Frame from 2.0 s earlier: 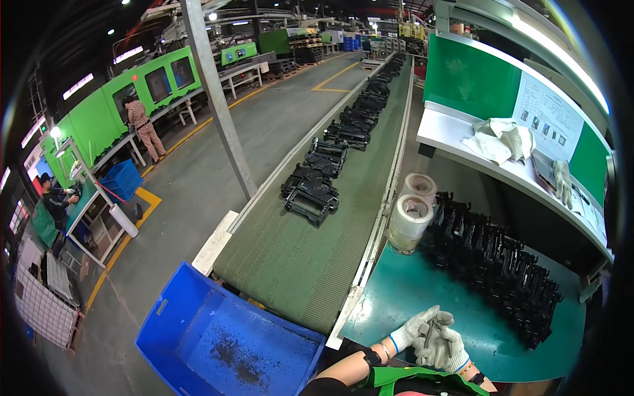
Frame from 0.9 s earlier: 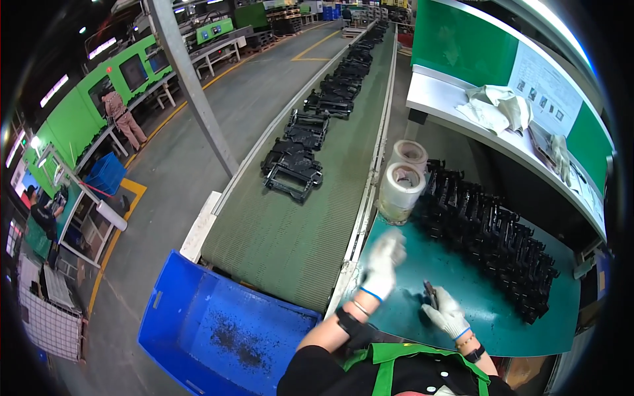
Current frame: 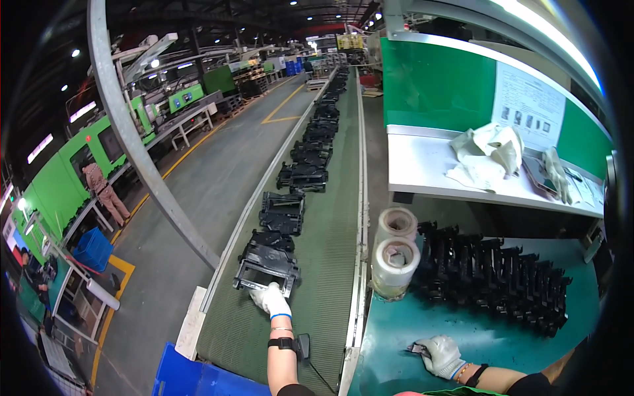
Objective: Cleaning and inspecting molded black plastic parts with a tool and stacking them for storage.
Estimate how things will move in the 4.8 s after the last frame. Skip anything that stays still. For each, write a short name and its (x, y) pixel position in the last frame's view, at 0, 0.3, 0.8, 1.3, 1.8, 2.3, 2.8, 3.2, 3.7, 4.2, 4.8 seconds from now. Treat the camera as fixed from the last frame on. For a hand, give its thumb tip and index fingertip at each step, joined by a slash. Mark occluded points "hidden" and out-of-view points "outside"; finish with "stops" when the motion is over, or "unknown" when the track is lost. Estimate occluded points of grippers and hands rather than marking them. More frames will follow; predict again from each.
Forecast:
small metal cutting pliers: (417, 349) (424, 347) (421, 348) (416, 340) (482, 354) (519, 345) (527, 341) (462, 361) (455, 357) (467, 324) (487, 315)
black molded plastic frame: (266, 272) (248, 254) (232, 268) (313, 359) (454, 375) (458, 352) (454, 351) (442, 359) (440, 357) (451, 345) (455, 349)
black molded plastic frame: (270, 248) (271, 242) (260, 262) (361, 377) (485, 376) (499, 362) (511, 356) stops
left hand: (277, 275)/(257, 279) (260, 248)/(268, 244) (248, 271)/(256, 271) (309, 380)/(302, 361) (426, 393)/(429, 383) (422, 368)/(416, 358) (417, 352)/(405, 344) (407, 356)/(397, 349) (408, 352)/(398, 347) (436, 355)/(426, 338) (441, 365)/(432, 345)
right hand: (426, 354)/(421, 345) (428, 354)/(425, 342) (426, 351)/(423, 341) (414, 352)/(413, 338) (473, 366)/(477, 340) (511, 357)/(518, 335) (520, 355)/(529, 335) (469, 367)/(474, 356) (467, 366)/(469, 356) (471, 340)/(477, 320) (472, 335)/(474, 330)

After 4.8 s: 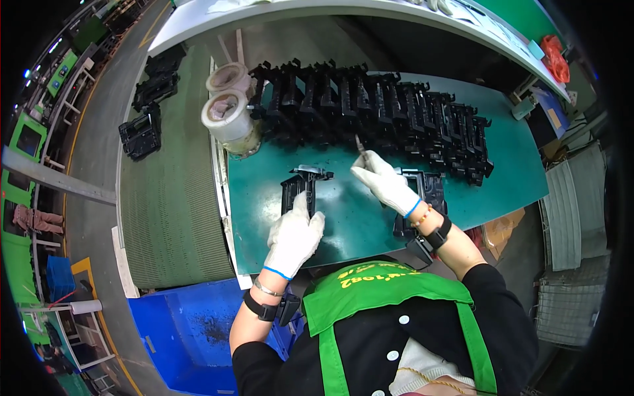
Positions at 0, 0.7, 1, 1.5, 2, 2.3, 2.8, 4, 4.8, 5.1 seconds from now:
small metal cutting pliers: (362, 151) (362, 203) (390, 213) (425, 231) (522, 252) (510, 213) (489, 175) (444, 223) hidden hidden
black molded plastic frame: (302, 196) (315, 213) (315, 213) (352, 206) (515, 201) (499, 159) (496, 143) (490, 149) hidden hidden
black molded plastic frame: (421, 201) (421, 201) (421, 201) (431, 202) (524, 222) (509, 190) (487, 157) (504, 159) hidden hidden
left hand: (319, 217)/(303, 196) (348, 226)/(337, 195) (345, 226)/(334, 193) (363, 243)/(350, 194) (508, 209)/(511, 178) (502, 159)/(499, 147) (485, 164)/(481, 151) (450, 203)/(449, 221) (497, 204)/(495, 221) (465, 225)/(462, 235)
right hand: (348, 176)/(353, 170) (357, 210)/(357, 217) (382, 232)/(380, 222) (426, 241)/(425, 220) (508, 244)/(516, 239) (500, 207)/(508, 202) (482, 183)/(487, 168) (451, 236)/(430, 235) (451, 238)/(444, 233) (465, 247)/(462, 244)

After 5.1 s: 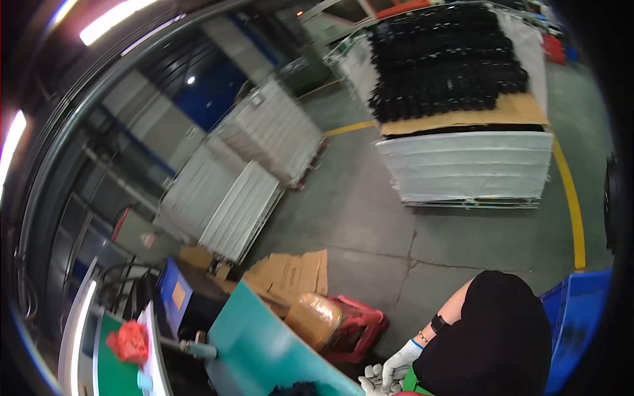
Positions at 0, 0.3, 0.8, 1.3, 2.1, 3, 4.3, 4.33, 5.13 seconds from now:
small metal cutting pliers: hidden hidden (364, 332) (420, 303) (430, 308) (428, 305) (423, 296) (420, 294) outside
left hand: (355, 378)/(363, 367) (362, 363)/(369, 354) (354, 363)/(362, 355) (354, 351)/(361, 345) (360, 359)/(366, 355) (369, 359)/(375, 355) (387, 352)/(387, 347) (387, 350)/(388, 345) outside
right hand: (377, 381)/(377, 385) (382, 367)/(384, 370) (368, 344)/(366, 344) (433, 308)/(434, 305) (435, 311)/(436, 309) (433, 310)/(435, 309) (434, 298)/(430, 294) (429, 297)/(425, 291) outside

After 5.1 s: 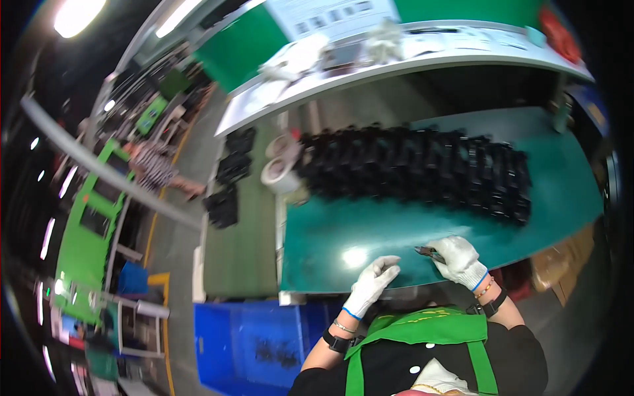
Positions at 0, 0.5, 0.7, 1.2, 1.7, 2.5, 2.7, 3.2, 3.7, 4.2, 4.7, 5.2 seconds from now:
small metal cutting pliers: (429, 253) (353, 249) (344, 245) (369, 236) (373, 240) (371, 236) (367, 235) (356, 242) (401, 226) (441, 232) (429, 251) (427, 251)
black molded plastic frame: (222, 203) (222, 203) (222, 203) (218, 207) (222, 209) (215, 222) (234, 228) (285, 241) (356, 241) (323, 238) (336, 228) (336, 228)
black molded plastic frame: (223, 214) (223, 214) (223, 214) (216, 217) (220, 223) (225, 233) (242, 240) (297, 255) (376, 236) (402, 235) (407, 238) (408, 240)
left hand: (396, 270)/(396, 260) (323, 291)/(321, 284) (305, 273)/(304, 266) (241, 215)/(233, 212) (242, 215)/(236, 214) (232, 213)/(227, 214) (233, 213)/(246, 218) (266, 229)/(285, 225) (345, 216)/(361, 218) (330, 223)/(327, 220) (391, 236)/(381, 217) (389, 235)/(385, 216)
right hand: (435, 259)/(431, 248) (363, 250)/(355, 245) (355, 248)/(348, 242) (374, 243)/(371, 232) (376, 245)/(374, 235) (374, 242)/(370, 234) (370, 242)/(367, 230) (353, 253)/(352, 238) (391, 239)/(394, 230) (431, 239)/(433, 243) (436, 264)/(439, 249) (439, 260)/(442, 253)

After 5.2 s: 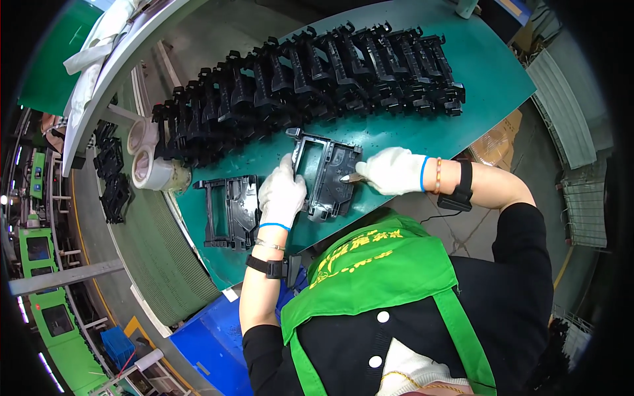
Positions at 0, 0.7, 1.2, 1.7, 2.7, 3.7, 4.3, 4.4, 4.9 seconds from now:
small metal cutting pliers: (354, 177) (361, 149) (376, 129) (365, 154) (336, 214) hidden hidden hidden hidden
black molded plastic frame: (230, 211) (230, 211) (230, 211) (230, 211) (230, 211) (232, 230) (219, 249) (220, 254) (234, 238)
black molded plastic frame: (326, 175) (329, 194) (321, 190) (282, 163) (337, 170) (337, 164) (280, 184) (278, 187) (285, 172)
left hand: (300, 176)/(286, 156) (299, 181)/(319, 157) (296, 192)/(303, 175) (257, 186)/(272, 186) (320, 192)/(325, 196) (235, 223)/(227, 207) (245, 246)/(214, 236) (248, 250)/(216, 241) (262, 249)/(227, 231)
right hand: (372, 183)/(371, 172) (382, 157)/(363, 145) (383, 139)/(371, 122) (362, 162)/(363, 138) (355, 216)/(343, 209) (370, 192)/(352, 179) (314, 203)/(293, 195) (315, 204)/(293, 198) (312, 195)/(290, 188)

